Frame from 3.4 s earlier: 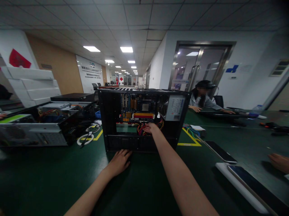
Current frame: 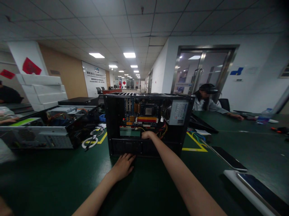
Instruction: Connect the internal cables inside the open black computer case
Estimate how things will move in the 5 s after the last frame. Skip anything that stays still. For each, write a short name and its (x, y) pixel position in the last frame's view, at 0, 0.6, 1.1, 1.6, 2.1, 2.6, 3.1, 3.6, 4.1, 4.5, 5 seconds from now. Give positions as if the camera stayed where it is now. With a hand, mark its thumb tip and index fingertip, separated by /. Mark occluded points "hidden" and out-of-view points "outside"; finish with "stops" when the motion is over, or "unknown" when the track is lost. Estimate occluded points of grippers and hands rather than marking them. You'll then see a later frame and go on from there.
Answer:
multicolored power cable bundle: (145, 131) (147, 131) (145, 133) (145, 133) (145, 133) (145, 133) (145, 133) (145, 133) (145, 132) (148, 133) (154, 136)
right hand: (142, 140)/(141, 138) (143, 141)/(144, 141) (146, 131)/(146, 129) (149, 130)/(149, 129) (149, 129)/(149, 128) (149, 128)/(149, 127) (149, 128)/(148, 127) (149, 128)/(149, 127) (149, 128)/(149, 127) (150, 129)/(151, 128) (156, 127)/(154, 125)

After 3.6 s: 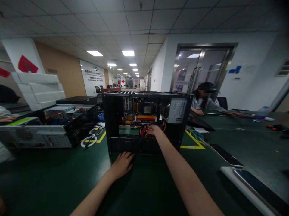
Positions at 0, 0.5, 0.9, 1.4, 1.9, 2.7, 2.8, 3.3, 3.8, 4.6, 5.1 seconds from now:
multicolored power cable bundle: (144, 131) (145, 131) (147, 132) (153, 134) (149, 135) (146, 131) (146, 130) (146, 130) (146, 131) stops
right hand: (148, 127)/(148, 125) (148, 127)/(148, 126) (149, 127)/(150, 127) (155, 125)/(153, 123) (147, 131)/(146, 132) (144, 142)/(143, 143) stops

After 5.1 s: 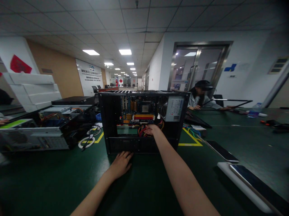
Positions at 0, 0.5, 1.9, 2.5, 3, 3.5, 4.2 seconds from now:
multicolored power cable bundle: (142, 131) (142, 130) (142, 130) (144, 131) (151, 132) (147, 132) (140, 131)

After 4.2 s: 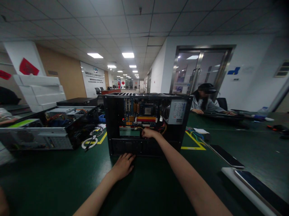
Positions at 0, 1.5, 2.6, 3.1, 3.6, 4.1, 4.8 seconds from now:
right hand: (144, 137)/(142, 138) (147, 129)/(147, 129) (148, 129)/(148, 128) stops

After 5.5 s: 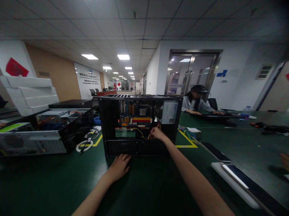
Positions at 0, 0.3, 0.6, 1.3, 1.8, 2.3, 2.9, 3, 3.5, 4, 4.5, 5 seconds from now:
multicolored power cable bundle: (150, 135) (146, 135) (140, 134) stops
right hand: (151, 133)/(150, 134) (147, 138)/(145, 138) (140, 140)/(140, 139) (140, 144)/(139, 142) (140, 143)/(140, 142) (138, 132)/(139, 133) (143, 131)/(143, 131) stops

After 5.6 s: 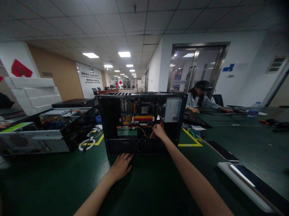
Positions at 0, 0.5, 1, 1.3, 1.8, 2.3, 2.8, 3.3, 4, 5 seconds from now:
multicolored power cable bundle: (153, 133) (145, 134) (144, 131) (144, 131) (143, 133) (143, 132) (142, 132) (143, 132) (146, 132) (147, 133)
right hand: (154, 129)/(152, 129) (143, 134)/(142, 134) (140, 139)/(139, 139) (142, 142)/(142, 142) (142, 132)/(141, 131) (146, 129)/(145, 128) (146, 128)/(145, 127) (146, 127)/(145, 127) (146, 126)/(146, 127) (144, 130)/(143, 131)

